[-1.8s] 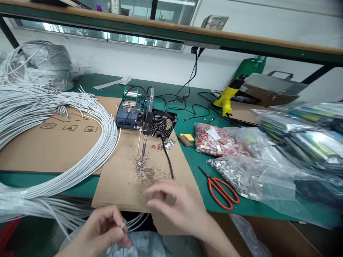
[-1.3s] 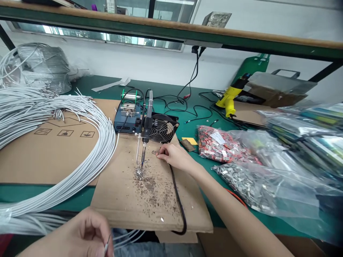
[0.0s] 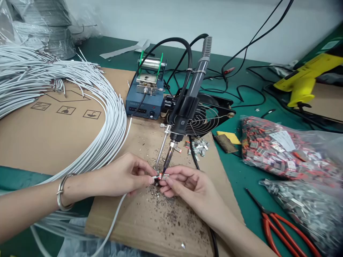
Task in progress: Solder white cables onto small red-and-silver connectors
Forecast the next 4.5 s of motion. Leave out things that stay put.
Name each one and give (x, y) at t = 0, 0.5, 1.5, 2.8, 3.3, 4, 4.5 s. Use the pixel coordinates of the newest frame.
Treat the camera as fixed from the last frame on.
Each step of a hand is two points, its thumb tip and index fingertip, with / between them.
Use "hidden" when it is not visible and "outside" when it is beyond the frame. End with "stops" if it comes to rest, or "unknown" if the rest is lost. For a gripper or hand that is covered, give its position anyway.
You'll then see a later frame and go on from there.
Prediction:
white cable: (119, 207) (118, 209) (118, 208) (114, 210) (114, 210) stops

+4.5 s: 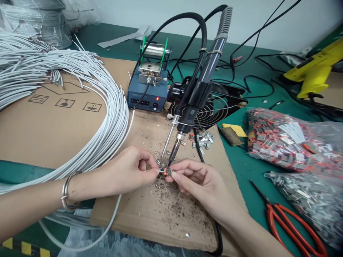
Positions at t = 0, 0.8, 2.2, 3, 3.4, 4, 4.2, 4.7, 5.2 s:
white cable: (117, 205) (118, 205) (118, 206) (117, 206) (117, 207) (117, 208) (117, 208) (117, 209) (126, 225)
red-and-silver connector: (168, 172) (171, 173) (170, 173) (169, 173) (169, 174) (170, 174) (170, 175) (169, 176) (178, 192)
left hand: (155, 171)/(155, 176) (159, 173)/(158, 179) (156, 173)/(156, 180) (155, 174)/(154, 180) (154, 174)/(156, 180) (156, 174)/(157, 180) (155, 175)/(156, 181) (155, 177)/(154, 184) (170, 200)/(164, 203)
right hand: (169, 173)/(167, 170) (172, 175)/(169, 172) (171, 175)/(169, 173) (169, 176)/(169, 172) (170, 177)/(169, 173) (170, 176)/(169, 173) (170, 176)/(169, 173) (170, 178)/(168, 174) (179, 194)/(177, 192)

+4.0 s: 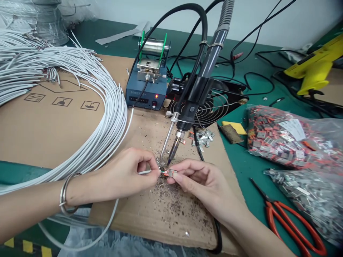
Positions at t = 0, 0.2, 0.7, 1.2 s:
white cable: (115, 208) (116, 208) (115, 209) (125, 225)
red-and-silver connector: (169, 173) (169, 173) (169, 175) (177, 191)
left hand: (155, 173)/(156, 179) (154, 174)/(155, 180) (154, 175)/(153, 183) (169, 199)/(163, 202)
right hand: (169, 175)/(168, 172) (169, 174)/(168, 172) (169, 177)/(167, 173) (178, 192)/(176, 190)

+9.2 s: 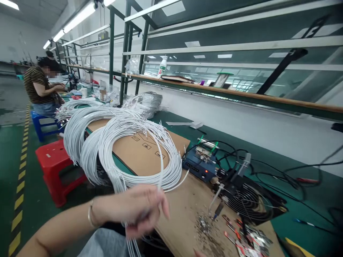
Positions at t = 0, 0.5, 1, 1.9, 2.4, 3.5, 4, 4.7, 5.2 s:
white cable: (161, 175) (154, 212) (168, 239) outside outside outside outside outside (182, 247)
left hand: (164, 188)/(167, 211) (149, 221)/(163, 228) (170, 246)/(171, 255) outside outside outside outside outside (197, 243)/(187, 242)

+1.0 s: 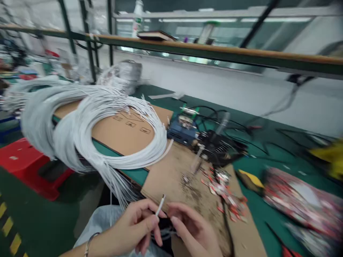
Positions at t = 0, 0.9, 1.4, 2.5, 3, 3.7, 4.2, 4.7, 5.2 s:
white cable: (160, 207) (188, 239) (186, 235) (188, 237) (178, 244) (180, 238) (173, 209) (161, 185) (165, 182)
red-and-silver connector: hidden hidden hidden hidden hidden hidden (225, 195) (225, 192) (220, 191)
left hand: (162, 213)/(164, 218) (191, 238)/(183, 244) (184, 235)/(185, 244) (191, 233)/(188, 253) (201, 233)/(186, 233) (196, 233)/(182, 235) (185, 202)/(177, 203) (189, 185)/(183, 184) (190, 182)/(185, 181)
right hand: (173, 218)/(168, 210) (220, 220)/(215, 239) (189, 231)/(188, 236) (193, 234)/(195, 245) (205, 223)/(204, 222) (197, 225)/(201, 238) (231, 198)/(233, 203) (230, 196)/(228, 196) (225, 194)/(223, 194)

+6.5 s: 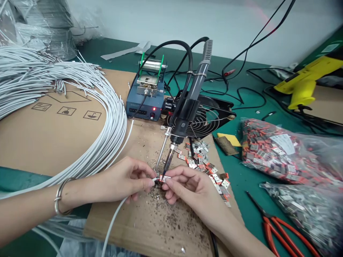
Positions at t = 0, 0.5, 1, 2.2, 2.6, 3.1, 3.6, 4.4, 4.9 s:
white cable: (116, 213) (116, 214) (116, 215) (109, 216) (110, 214) (110, 216) stops

